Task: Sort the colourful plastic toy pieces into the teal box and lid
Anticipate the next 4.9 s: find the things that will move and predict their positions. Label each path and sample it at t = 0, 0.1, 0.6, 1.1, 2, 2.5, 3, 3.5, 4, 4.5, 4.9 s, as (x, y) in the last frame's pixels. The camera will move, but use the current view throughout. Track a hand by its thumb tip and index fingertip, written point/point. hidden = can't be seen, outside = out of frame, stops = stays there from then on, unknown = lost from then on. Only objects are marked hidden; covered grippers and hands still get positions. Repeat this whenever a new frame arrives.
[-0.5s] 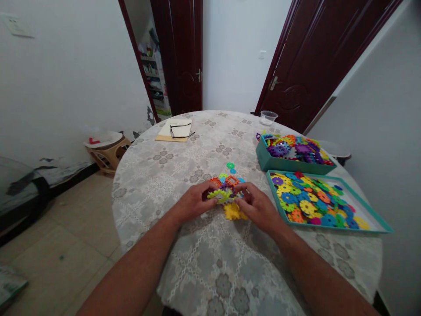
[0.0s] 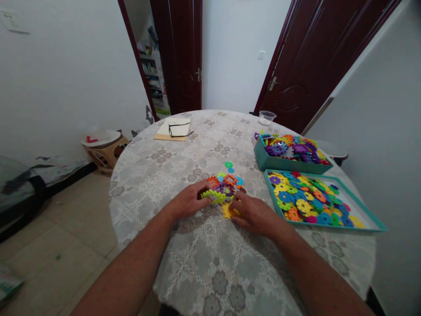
large lime green gear stack: (214, 197) (214, 197) (214, 197) (223, 200) (283, 149) (299, 138) hidden hidden hidden hidden hidden
green square piece: hidden hidden hidden (199, 188) (199, 188) (199, 188) (199, 188) (199, 190) (199, 185) (203, 193) (206, 196)
grey triangle piece: hidden hidden hidden hidden (216, 201) (216, 201) (216, 201) (216, 201) (224, 213) (226, 218) (226, 218)
left hand: (211, 201)/(213, 197) (211, 201)/(213, 197) (212, 201)/(214, 197) (219, 202)/(223, 197) (202, 179)/(202, 178) (197, 177)/(197, 176) (188, 184)/(192, 178) (199, 196)/(204, 184) (201, 187)/(204, 182) (203, 192)/(208, 185) (208, 196)/(211, 194)
right hand: (234, 217)/(231, 213) (235, 214)/(234, 215) (239, 217)/(239, 217) (234, 201)/(232, 203) (284, 151)/(284, 148) (299, 135)/(299, 140) (292, 148)/(289, 145) (225, 207)/(221, 192) (234, 214)/(225, 205) (231, 199)/(226, 194) (229, 198)/(227, 195)

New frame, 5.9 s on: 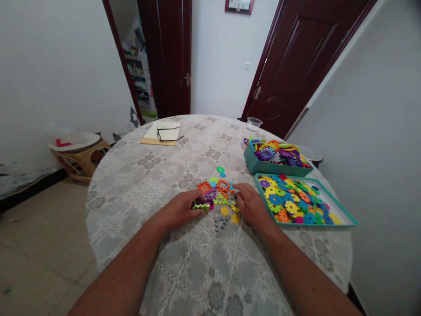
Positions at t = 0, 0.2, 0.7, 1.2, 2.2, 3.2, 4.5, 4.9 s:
green square piece: (201, 207) (202, 208) (202, 207) (205, 207) (214, 213) (217, 216) (217, 204) (213, 207)
red-orange square piece: (205, 188) (205, 188) (205, 188) (205, 188) (205, 188) (206, 201) (214, 200) (212, 202)
red-orange square frame piece: (223, 186) (223, 186) (222, 186) (212, 198) hidden hidden hidden hidden
left hand: (203, 211)/(205, 206) (202, 210)/(203, 209) (199, 209)/(200, 207) (202, 209)/(204, 207) (200, 199)/(205, 193) (212, 203)/(210, 198) (217, 209)/(221, 187) (217, 209)/(220, 187)
right hand: (239, 195)/(231, 189) (238, 196)/(231, 194) (225, 196)/(222, 188) (220, 205)/(217, 204) (220, 217)/(212, 207) (225, 217)/(216, 214) (221, 209)/(215, 199) (216, 213)/(215, 205)

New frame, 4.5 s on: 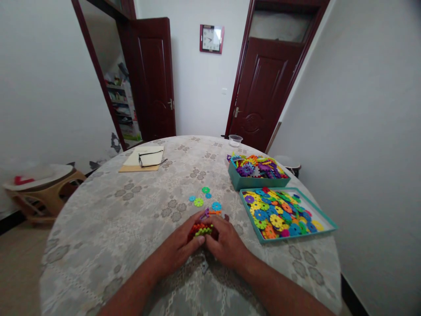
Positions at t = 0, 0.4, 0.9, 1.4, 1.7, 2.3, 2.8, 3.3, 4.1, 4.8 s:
green square piece: (203, 232) (198, 236) (253, 161) (255, 161) (254, 162) (254, 162) (254, 162) (254, 162) (254, 162) hidden
orange triangle piece: (214, 212) (214, 212) (214, 212) (214, 212) (214, 212) (214, 212) (214, 212) (212, 219) (206, 229) (205, 225)
left hand: (202, 238)/(206, 212) (202, 238)/(204, 212) (193, 223)/(194, 209) (191, 223)/(193, 214) (192, 225)/(194, 218) (209, 274)/(210, 251) (201, 238)/(204, 226) (202, 236)/(201, 228) (196, 230)/(198, 228) (190, 226)/(197, 217)
right hand: (208, 237)/(200, 226) (202, 243)/(201, 233) (257, 165)/(258, 161) (261, 157)/(262, 155) (259, 166)/(257, 164) (226, 226)/(226, 220) (214, 235)/(213, 234) (215, 223)/(216, 217) (212, 229)/(213, 228) (210, 226)/(211, 225)

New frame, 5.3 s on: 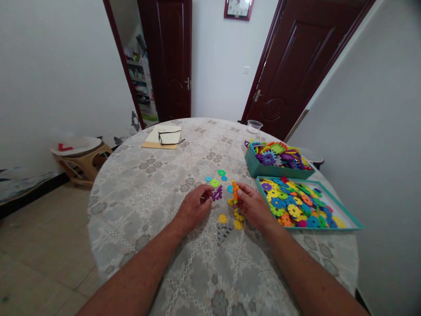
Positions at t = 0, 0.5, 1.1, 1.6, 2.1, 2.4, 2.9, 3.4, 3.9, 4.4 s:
purple triangle piece: (217, 193) (224, 201) hidden hidden hidden hidden hidden hidden hidden hidden
orange triangle piece: (234, 192) (225, 205) (266, 130) hidden hidden hidden hidden hidden hidden hidden
lime triangle piece: hidden (230, 197) (270, 123) hidden hidden hidden hidden hidden hidden hidden
grey triangle piece: (223, 233) (223, 233) (223, 233) (223, 233) (223, 233) (223, 233) (229, 228) (230, 225) (225, 217) (242, 196)
left hand: (210, 202)/(215, 194) (216, 205)/(217, 205) (206, 201)/(209, 204) (208, 203)/(210, 203) (215, 221)/(216, 212) (225, 256)/(228, 221) (219, 222)/(222, 221) (222, 221)/(219, 220) (219, 216)/(219, 218) (196, 201)/(201, 198)
right hand: (236, 192)/(233, 186) (228, 206)/(225, 205) (266, 131)/(266, 132) (258, 152)/(255, 152) (244, 216)/(240, 209) (242, 228)/(235, 205) (243, 217)/(235, 205) (248, 206)/(240, 196) (236, 217)/(223, 211) (242, 203)/(238, 194)

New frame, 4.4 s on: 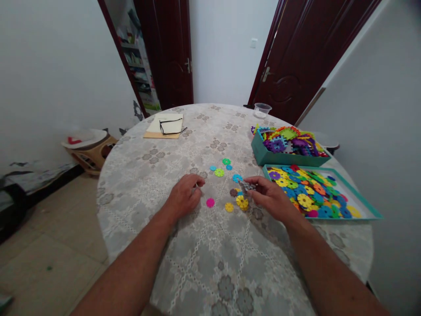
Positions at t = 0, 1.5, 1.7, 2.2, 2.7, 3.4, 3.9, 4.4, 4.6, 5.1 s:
pink gear: (210, 203) (217, 198) (219, 202) (229, 209) (229, 210) (231, 208) (232, 199) (234, 190) (239, 190) hidden
left hand: (199, 191)/(205, 188) (216, 199)/(216, 204) (219, 203)/(220, 205) (226, 210)/(234, 203) (227, 211)/(227, 209) (230, 211)/(234, 206) (232, 203)/(237, 196) (235, 191)/(225, 195) (235, 188)/(228, 194) (229, 193)/(234, 187)
right hand: (248, 194)/(243, 184) (254, 149)/(250, 147) (248, 191)/(245, 186) (245, 203)/(245, 201) (242, 205)/(244, 202) (245, 208)/(245, 204) (236, 203)/(233, 197) (233, 199)/(229, 193) (238, 194)/(236, 191) (303, 173)/(301, 166)

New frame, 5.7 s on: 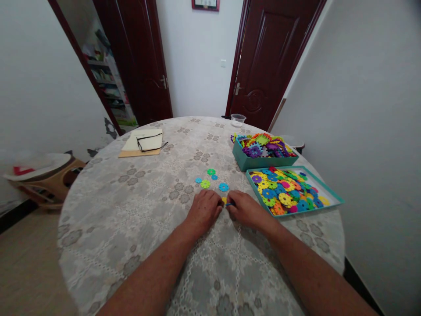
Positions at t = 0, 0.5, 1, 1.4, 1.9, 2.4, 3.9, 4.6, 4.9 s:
lime green gear: (205, 183) (205, 183) (205, 183) (207, 184) (206, 184) (206, 184) (218, 195) (264, 169) hidden
small light blue gear: (199, 181) (199, 181) (197, 180) (202, 184) (208, 189) (207, 189) (218, 196) hidden hidden
left hand: (221, 206)/(221, 205) (219, 199)/(220, 198) (212, 200)/(207, 185) (212, 202)/(211, 191) (207, 196)/(209, 186) (204, 196)/(204, 182) (223, 199)/(219, 191) (219, 201)/(219, 193) (218, 206)/(220, 202)
right hand: (231, 207)/(229, 206) (230, 197)/(230, 198) (271, 174)/(271, 170) (227, 203)/(227, 201) (227, 203)/(225, 200) (229, 194)/(227, 193) (226, 197)/(222, 196) (264, 173)/(264, 172) (280, 172)/(280, 168)

